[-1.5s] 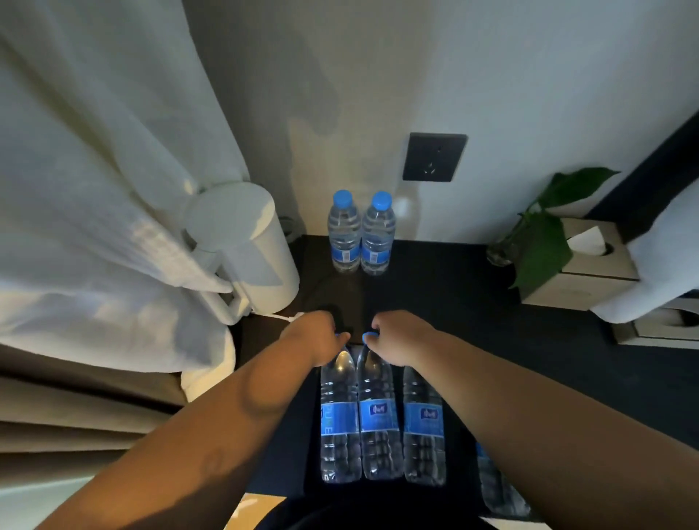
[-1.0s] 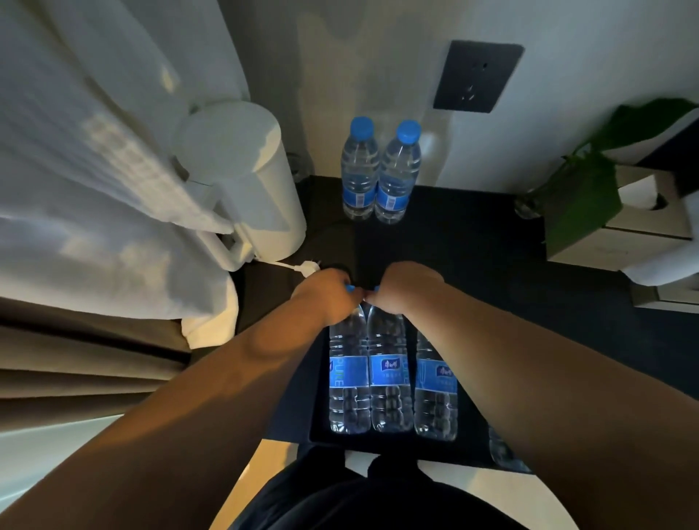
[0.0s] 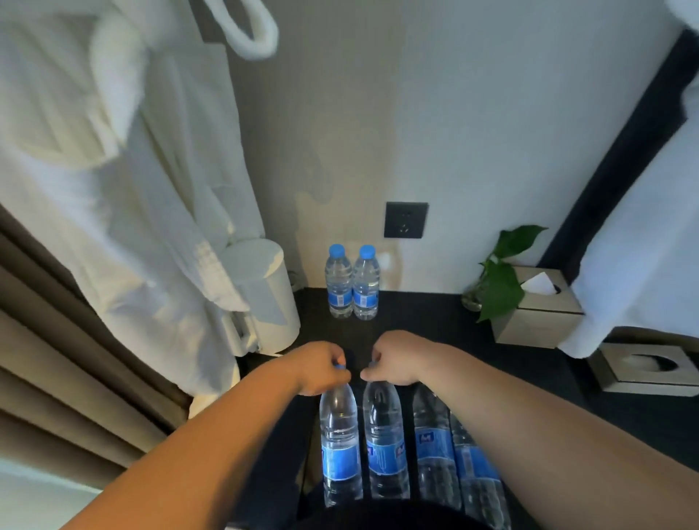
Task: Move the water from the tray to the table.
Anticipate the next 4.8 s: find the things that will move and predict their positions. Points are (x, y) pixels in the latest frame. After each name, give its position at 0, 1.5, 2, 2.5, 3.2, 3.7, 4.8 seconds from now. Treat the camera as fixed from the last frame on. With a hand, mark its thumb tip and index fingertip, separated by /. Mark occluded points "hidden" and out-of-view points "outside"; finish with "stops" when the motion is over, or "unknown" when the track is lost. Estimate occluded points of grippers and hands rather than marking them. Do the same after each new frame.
water bottle with blue cap: (341, 443) (398, 277) (396, 277) (397, 275) (390, 270) stops
water bottle with blue cap: (384, 439) (425, 282) (419, 281) (421, 281) (424, 271) stops
water bottle with blue cap: (434, 444) (434, 444) (434, 444) (434, 444) (432, 447) (429, 453) (357, 349)
water bottle with blue cap: (476, 468) (476, 468) (476, 468) (476, 468) (482, 443) (481, 451) (391, 350)
left hand: (345, 376)/(340, 377) (401, 256)/(403, 247) (398, 255)/(401, 247) (395, 250)/(396, 236) (437, 384)/(415, 389) (443, 377)/(417, 379) (363, 307)/(351, 305)
right hand: (362, 371)/(382, 374) (425, 258)/(421, 253) (420, 252)/(420, 249) (427, 264)/(431, 249) (437, 374)/(444, 374) (445, 388)/(471, 400) (382, 303)/(401, 308)

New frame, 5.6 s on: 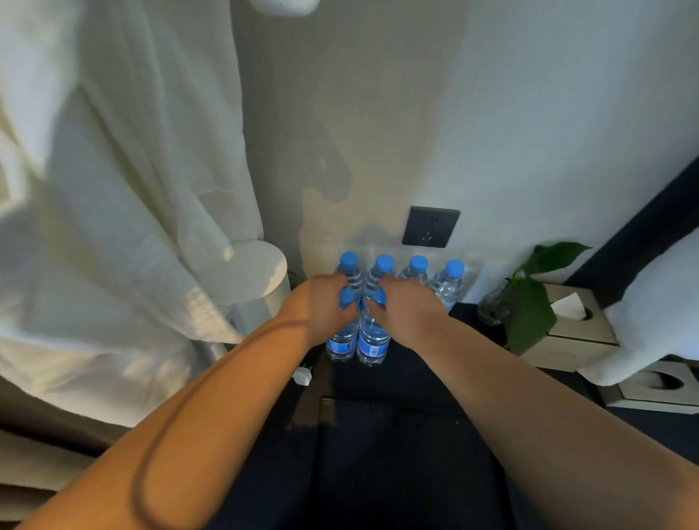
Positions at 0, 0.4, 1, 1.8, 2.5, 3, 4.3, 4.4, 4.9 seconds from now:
left hand: (349, 304)/(343, 307) (359, 298)/(345, 299) (348, 263)/(351, 257) (340, 260)/(356, 248) (346, 255)/(350, 250) (354, 251)/(345, 245) (348, 251)/(344, 249) stops
right hand: (371, 297)/(385, 292) (368, 300)/(386, 301) (376, 264)/(383, 256) (377, 258)/(382, 255) (379, 258)/(382, 252) (379, 256)/(382, 251) (377, 255)/(382, 252) (376, 254)/(382, 252) (367, 250)/(387, 256)

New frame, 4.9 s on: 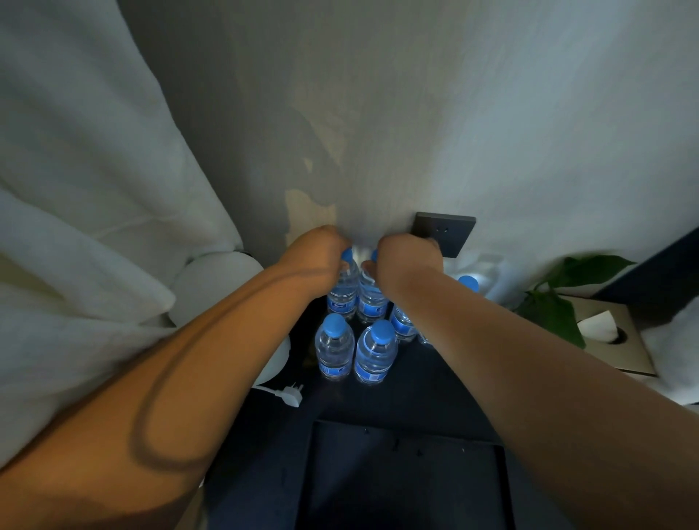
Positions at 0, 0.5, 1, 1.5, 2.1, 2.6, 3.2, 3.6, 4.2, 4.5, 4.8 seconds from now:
water bottle with blue cap: (344, 288) (345, 290) (345, 291) (346, 292) (345, 292) (352, 297) (364, 322) stops
water bottle with blue cap: (403, 322) (403, 322) (403, 322) (403, 322) (403, 322) (403, 322) (414, 309) (417, 311) (417, 302) stops
water bottle with blue cap: (425, 338) (425, 338) (425, 338) (425, 338) (425, 338) (425, 338) (445, 334) stops
left hand: (336, 261)/(336, 261) (338, 260)/(339, 255) (338, 258)/(339, 255) (338, 261)/(341, 256) (338, 261)/(340, 257) (344, 261)/(340, 254) (352, 277)/(367, 250) (370, 269)/(379, 244) (383, 261)/(383, 251) stops
right hand: (365, 260)/(388, 266) (368, 260)/(387, 263) (383, 263)/(386, 261) (390, 267)/(385, 254) (375, 260)/(390, 261) (409, 276)/(414, 255) (415, 269)/(428, 267) (416, 276)/(414, 267) (411, 267)/(423, 264) stops

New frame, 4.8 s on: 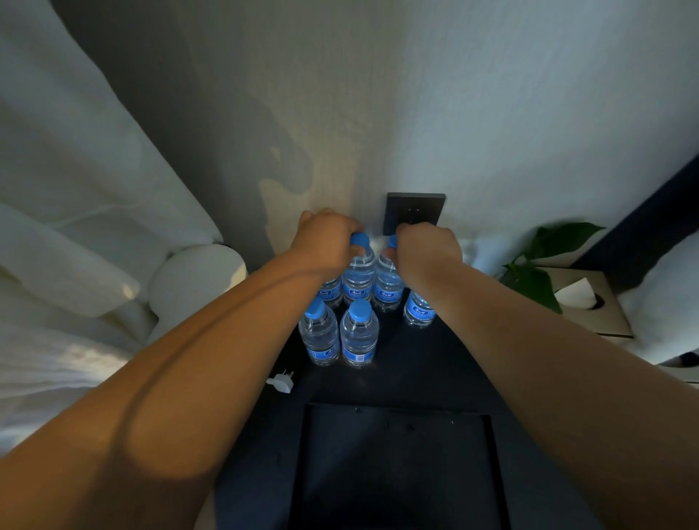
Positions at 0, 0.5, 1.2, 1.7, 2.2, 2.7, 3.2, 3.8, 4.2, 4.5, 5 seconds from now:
water bottle with blue cap: (388, 278) (391, 276) (393, 279) (389, 279) (391, 282) (369, 304) stops
water bottle with blue cap: (419, 307) (419, 307) (419, 307) (419, 307) (419, 307) (423, 309) (403, 336) (391, 351) stops
water bottle with blue cap: (320, 332) (320, 332) (320, 332) (320, 332) (320, 332) (320, 332) (324, 327) (321, 313) (321, 315) (320, 314) (319, 309)
water bottle with blue cap: (359, 333) (359, 333) (359, 333) (359, 333) (359, 333) (359, 333) (359, 333) (359, 334) (358, 331) (354, 319) (354, 320)
left hand: (361, 244)/(359, 235) (363, 243)/(362, 232) (364, 246)/(363, 233) (364, 245)/(362, 228) (364, 243)/(357, 228) (370, 288)/(358, 286) (327, 312)/(315, 298) (313, 293)/(312, 283) (319, 290)/(314, 283) (318, 288)/(312, 281) (318, 282)/(313, 275)
right hand: (387, 245)/(403, 246) (388, 245)/(409, 249) (395, 242)/(411, 238) (390, 239)/(409, 232) (391, 249)/(419, 243) (430, 278)/(437, 267) (401, 294)/(411, 263) (352, 302)/(357, 287) (356, 299)/(358, 295) (362, 290)/(356, 282) (371, 300)/(354, 279)

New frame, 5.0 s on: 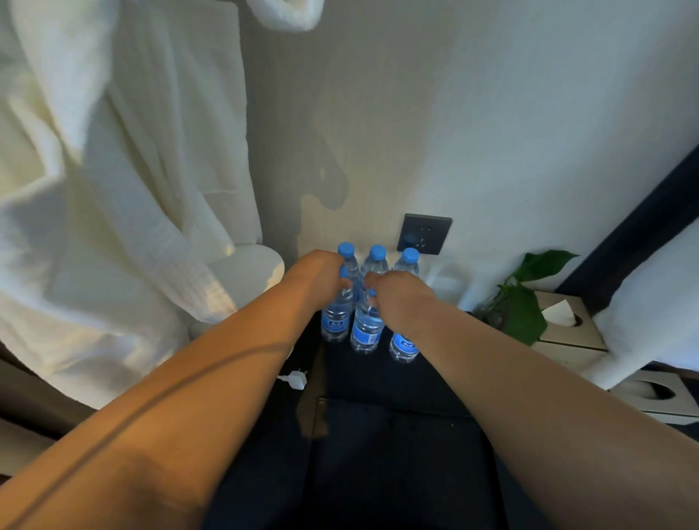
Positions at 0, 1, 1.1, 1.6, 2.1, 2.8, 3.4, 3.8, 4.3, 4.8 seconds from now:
water bottle with blue cap: (404, 345) (404, 345) (404, 345) (404, 345) (404, 345) (404, 345) (404, 345) (414, 334) (411, 319) (413, 320)
water bottle with blue cap: (337, 311) (339, 311) (339, 311) (339, 310) (338, 310) (338, 310) (341, 310) (345, 329) stops
left hand: (345, 281)/(339, 277) (344, 283)/(337, 280) (344, 285)/(338, 280) (345, 282)/(337, 281) (346, 281)/(338, 279) (346, 282)/(338, 280) (349, 281)/(340, 275) (367, 282)/(362, 259) (358, 298)/(381, 262) (348, 300)/(380, 263)
right hand: (387, 301)/(372, 284) (383, 287)/(380, 274) (375, 284)/(384, 280) (379, 288)/(379, 271) (389, 289)/(383, 260) (378, 283)/(379, 264) (373, 288)/(379, 265) (412, 296)/(426, 302) (407, 289)/(415, 278) (420, 295)/(418, 268)

